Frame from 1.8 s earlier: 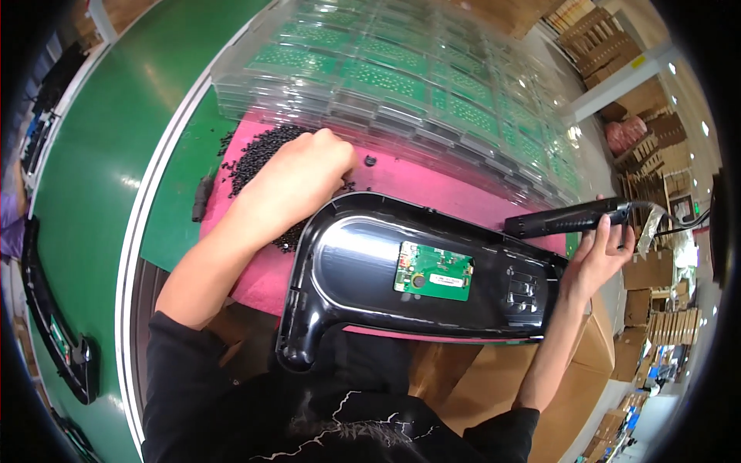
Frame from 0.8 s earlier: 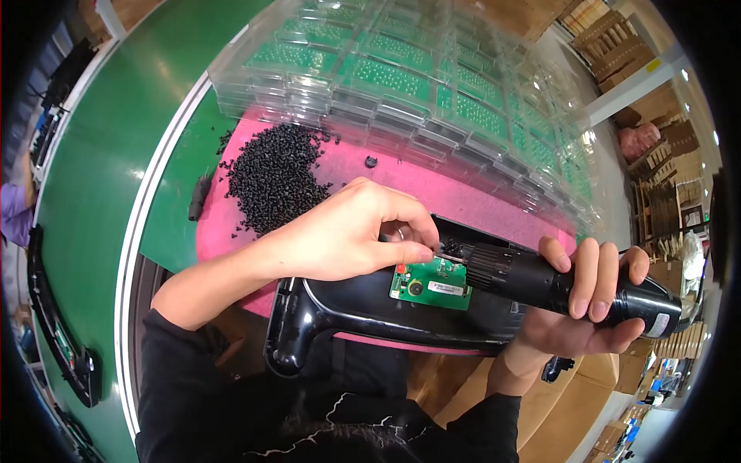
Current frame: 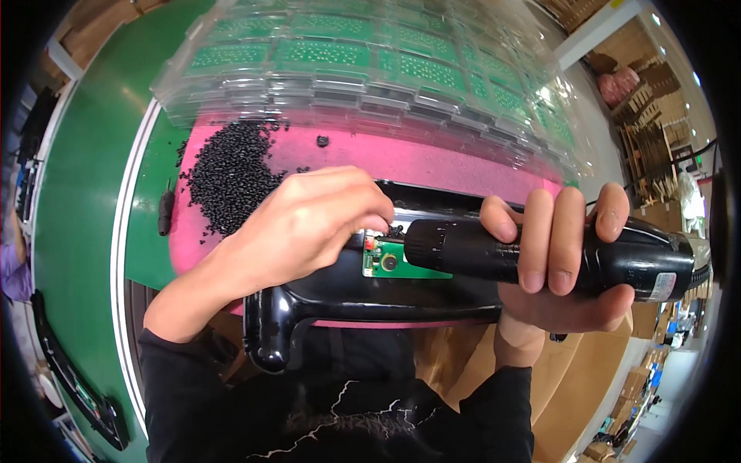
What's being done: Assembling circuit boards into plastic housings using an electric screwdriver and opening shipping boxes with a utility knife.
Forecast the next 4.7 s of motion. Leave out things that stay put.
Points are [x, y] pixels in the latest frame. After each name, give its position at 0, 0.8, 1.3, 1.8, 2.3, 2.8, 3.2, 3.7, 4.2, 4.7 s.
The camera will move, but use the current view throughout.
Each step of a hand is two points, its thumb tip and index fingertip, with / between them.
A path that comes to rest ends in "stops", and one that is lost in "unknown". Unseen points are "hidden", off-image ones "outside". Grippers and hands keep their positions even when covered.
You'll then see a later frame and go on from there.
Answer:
black electric screwdriver: [544, 255] [558, 236] [554, 229] [545, 302] [531, 297] [535, 285] [518, 229] [504, 181] [538, 280] [500, 285]
left hand: [377, 223]/[380, 212] [379, 265]/[381, 253] [374, 258]/[379, 247] [389, 257]/[390, 242] [390, 252]/[395, 238] [383, 251]/[392, 245] [377, 205]/[366, 202] [368, 220]/[359, 210] [388, 249]/[383, 236] [391, 225]/[367, 217]
right hand: [633, 308]/[617, 223] [579, 235]/[560, 194] [558, 235]/[536, 190] [629, 385]/[634, 305] [608, 392]/[612, 301] [619, 366]/[614, 271] [547, 242]/[503, 183] [460, 190]/[432, 155] [631, 337]/[593, 251] [459, 352]/[450, 260]

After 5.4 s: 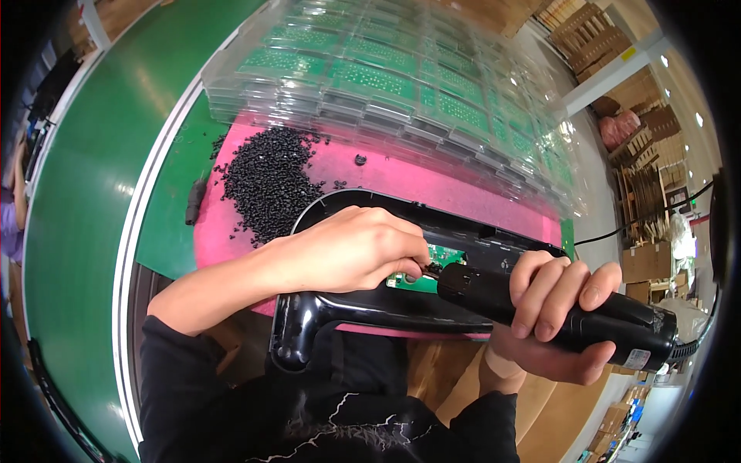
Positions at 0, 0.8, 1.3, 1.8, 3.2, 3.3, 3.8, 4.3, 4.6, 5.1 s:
black plastic housing with circuit board: [411, 284] [424, 274] [427, 271] [470, 282] [132, 162] [117, 155] [77, 165] [55, 198] stops
black electric screwdriver: [553, 310] [566, 289] [562, 270] [528, 209] stops
clear plastic tray: [405, 75] [405, 75] [405, 75] [405, 75] [405, 75] [405, 75] [405, 75] [404, 69] [412, 33] hidden
left hand: [415, 275]/[415, 261] [379, 291]/[417, 240] [384, 287]/[415, 241] [365, 208]/[383, 181] unknown
right hand: [611, 363]/[592, 294] [580, 294]/[557, 257] [588, 285]/[549, 244] [562, 337]/[590, 321] [481, 390]/[493, 405] [480, 391]/[492, 405] [550, 358]/[564, 353] [530, 183]/[541, 158] [595, 107]/[600, 101] unknown

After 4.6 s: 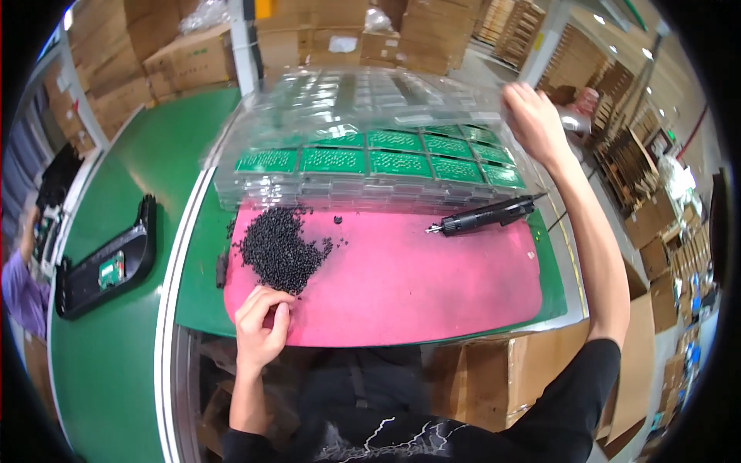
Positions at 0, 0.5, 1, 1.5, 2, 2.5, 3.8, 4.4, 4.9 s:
clear plastic tray: [365, 104] outside [687, 341] outside hidden hidden hidden hidden hidden
black utility knife: [221, 270] [221, 270] [221, 270] [221, 270] [221, 270] [221, 270] [221, 270] [241, 272] [449, 385]
taped cardboard box: [515, 376] [515, 376] [515, 376] [515, 376] [515, 376] [515, 376] [515, 376] [515, 376] [507, 405]
left hand: [285, 304]/[288, 301] [265, 297]/[273, 295] [437, 383]/[436, 384] [460, 386]/[459, 390] [443, 372]/[439, 375] [433, 371]/[431, 374] [221, 275]/[204, 260] [242, 286]/[234, 270] [450, 388]/[452, 384]
right hand: [509, 110]/[510, 103] [623, 29]/[648, 40] unknown

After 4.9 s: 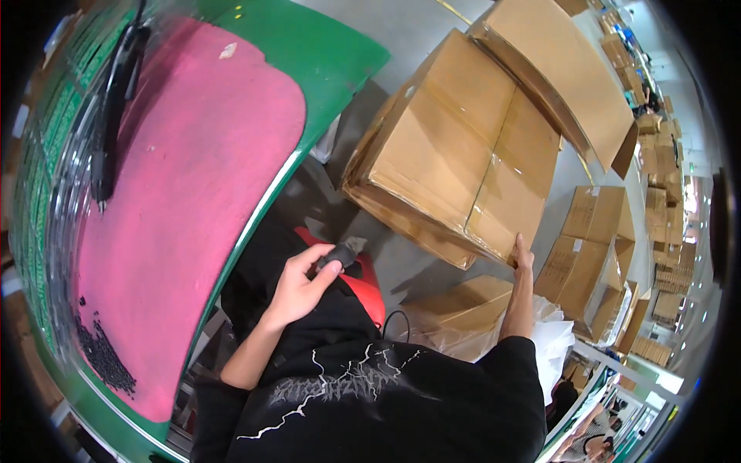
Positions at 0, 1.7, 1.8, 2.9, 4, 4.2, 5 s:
black utility knife: [337, 258] [587, 100] [580, 108] [526, 113] [450, 219] [437, 248] [415, 243]
taped cardboard box: [457, 150] [452, 153] [452, 153] [439, 136] [440, 156] [439, 166] [439, 169]
empty open cardboard box: [556, 75] [556, 42] [563, 46] [509, 80] stops
left hand: [337, 267]/[339, 256] [353, 239]/[357, 234] [356, 239]/[359, 234] [404, 197]/[403, 187] [395, 200]/[397, 197] [388, 195]/[389, 196] [388, 206]/[394, 203]
right hand: [517, 234]/[517, 242] [585, 94]/[582, 100] [567, 108]/[569, 115] [529, 110]/[541, 113] [447, 216]/[456, 217] [438, 246]/[445, 249] [424, 244]/[418, 247]

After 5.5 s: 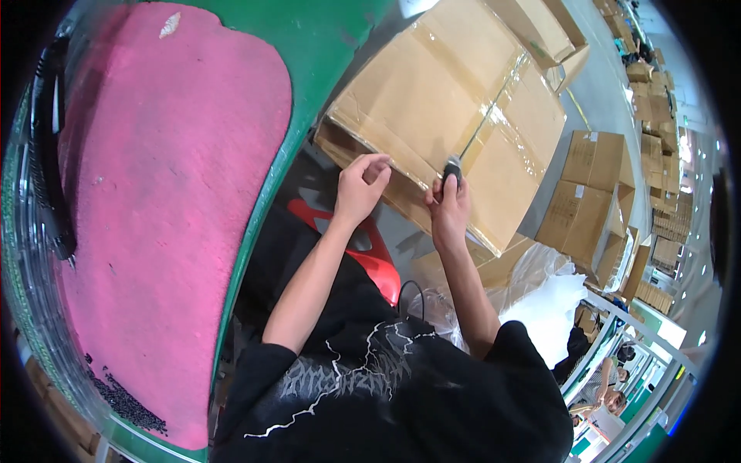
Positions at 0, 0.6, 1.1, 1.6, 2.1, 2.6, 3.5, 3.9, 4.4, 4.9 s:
black utility knife: [452, 172] [457, 152] [467, 156] [468, 172] [463, 180] [441, 214] [454, 194] [571, 260] [557, 192] [543, 82]
taped cardboard box: [452, 127] [454, 120] [458, 117] [457, 117] [452, 118] [457, 131] [460, 126] [475, 144] [479, 137] [470, 113]
left hand: [389, 167]/[389, 158] [400, 169]/[397, 171] [403, 169]/[407, 170] [397, 162]/[406, 172] [402, 168]/[416, 154] [400, 172]/[415, 155] [394, 169]/[409, 151] [385, 166]/[397, 153] [439, 166]/[444, 182] [435, 186]/[437, 194]
right hand: [451, 174]/[443, 177] [453, 149]/[448, 148] [468, 149]/[462, 151] [470, 167]/[461, 166] [464, 178]/[452, 177] [447, 207]/[433, 212] [456, 191]/[452, 175] [559, 242]/[563, 244] [550, 184]/[546, 190] [534, 70]/[530, 72]

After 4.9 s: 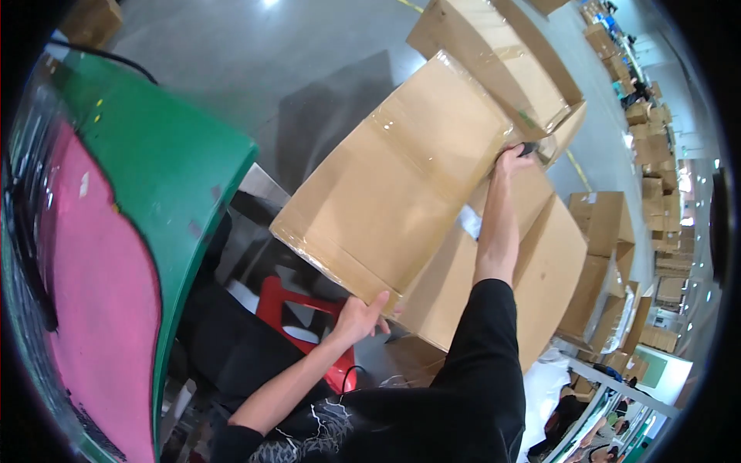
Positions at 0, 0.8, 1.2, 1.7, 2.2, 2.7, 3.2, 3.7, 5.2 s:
black utility knife: [527, 149] [508, 131] [509, 131] [511, 130] [509, 131] [508, 132] [509, 130] [512, 133] [443, 204]
taped cardboard box: [428, 208] [419, 212] [422, 211] [427, 209] [429, 208] [439, 211] [430, 194] [412, 186] [417, 182]
left hand: [388, 289]/[393, 294] [388, 299]/[397, 297] [388, 301]/[399, 300] [376, 302]/[395, 305] [381, 294]/[400, 295] [378, 304]/[396, 308] [282, 289]/[279, 263] [282, 239]/[282, 204] [312, 276]/[316, 259]
right hand: [517, 137]/[513, 139] [495, 129]/[509, 123] [490, 131]/[511, 120] [499, 129]/[514, 127] [488, 128]/[507, 119] [506, 133]/[512, 126] [504, 137]/[513, 132] [503, 134]/[517, 136] [439, 208]/[449, 201]

